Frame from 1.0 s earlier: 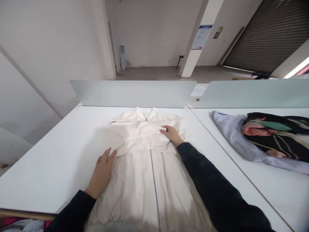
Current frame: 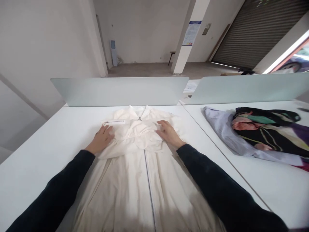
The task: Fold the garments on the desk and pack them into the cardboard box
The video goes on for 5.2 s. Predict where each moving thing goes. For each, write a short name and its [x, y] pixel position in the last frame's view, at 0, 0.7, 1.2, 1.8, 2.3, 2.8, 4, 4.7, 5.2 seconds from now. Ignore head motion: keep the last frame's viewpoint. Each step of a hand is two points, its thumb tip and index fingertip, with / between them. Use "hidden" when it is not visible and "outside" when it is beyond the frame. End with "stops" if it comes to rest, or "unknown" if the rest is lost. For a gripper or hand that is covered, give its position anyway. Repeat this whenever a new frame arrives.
cream zip-up jacket: [144, 159] [146, 159] [146, 159] [146, 159] [149, 175] [149, 140] [150, 130] [145, 128] [144, 131]
right hand: [157, 132]/[156, 124] [159, 134]/[155, 127] [191, 170]/[183, 160] [233, 230]/[216, 206] outside [223, 121]/[220, 126] [193, 132]/[196, 136] [197, 127]/[199, 132] [199, 128]/[202, 135]

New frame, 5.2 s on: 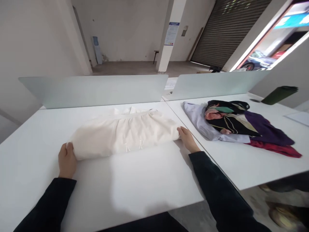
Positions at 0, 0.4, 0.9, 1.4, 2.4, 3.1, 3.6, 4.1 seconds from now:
cream zip-up jacket: [127, 133] [128, 136] [127, 135] [130, 133] [129, 139] [129, 142] [131, 139] [104, 146]
left hand: [71, 143]/[73, 148] [74, 143]/[75, 149] [90, 118]/[90, 122] unknown
right hand: [177, 127]/[180, 134] [180, 129]/[183, 135] [162, 111]/[162, 111] [166, 115]/[167, 115] [181, 135]/[187, 140] [171, 127]/[170, 128] unknown

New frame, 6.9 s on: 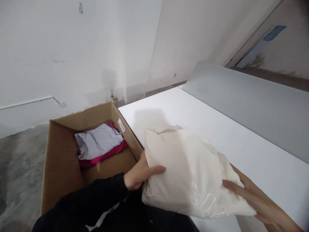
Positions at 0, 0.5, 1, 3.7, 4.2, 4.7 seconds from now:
cream zip-up jacket: [191, 174] [122, 147] [89, 143] hidden hidden hidden
black floral shirt: hidden hidden hidden outside outside [221, 190]
left hand: [166, 168]/[154, 143] [94, 147]/[93, 130] [77, 147]/[65, 134] unknown
right hand: [219, 176]/[215, 160] [147, 145]/[148, 128] [110, 144]/[108, 129] outside outside outside

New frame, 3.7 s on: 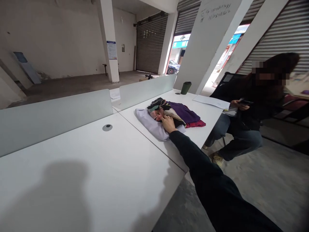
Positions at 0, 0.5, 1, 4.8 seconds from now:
black floral shirt: [163, 111] [150, 123] [128, 152] [42, 140]
right hand: [161, 122]/[158, 119] [150, 139]/[145, 137] [157, 142]/[152, 138] unknown

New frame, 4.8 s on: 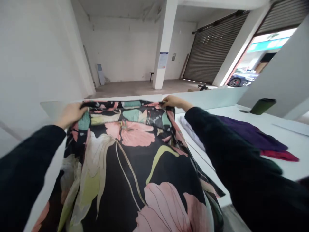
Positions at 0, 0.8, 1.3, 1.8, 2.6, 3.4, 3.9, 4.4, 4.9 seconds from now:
black floral shirt: [133, 171] [134, 159] [131, 151] [121, 155] [126, 159] [122, 158] [123, 154] [129, 154] [132, 153]
left hand: [86, 106]/[83, 106] [102, 116]/[98, 115] unknown
right hand: [163, 108]/[162, 107] [152, 112]/[152, 106] [151, 134]/[146, 133] [125, 153]/[127, 155] [127, 147]/[128, 151] [122, 129]/[123, 132] [93, 111]/[99, 111] [120, 103]/[120, 105] [125, 103]/[124, 104]

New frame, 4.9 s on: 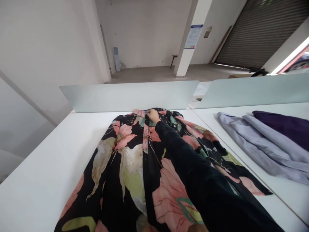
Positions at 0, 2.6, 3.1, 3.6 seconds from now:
black floral shirt: [150, 169] [153, 165] [151, 161] [147, 153]
right hand: [149, 114]/[147, 114] [137, 115]/[135, 114] [138, 117]/[137, 112] [185, 120]/[181, 120]

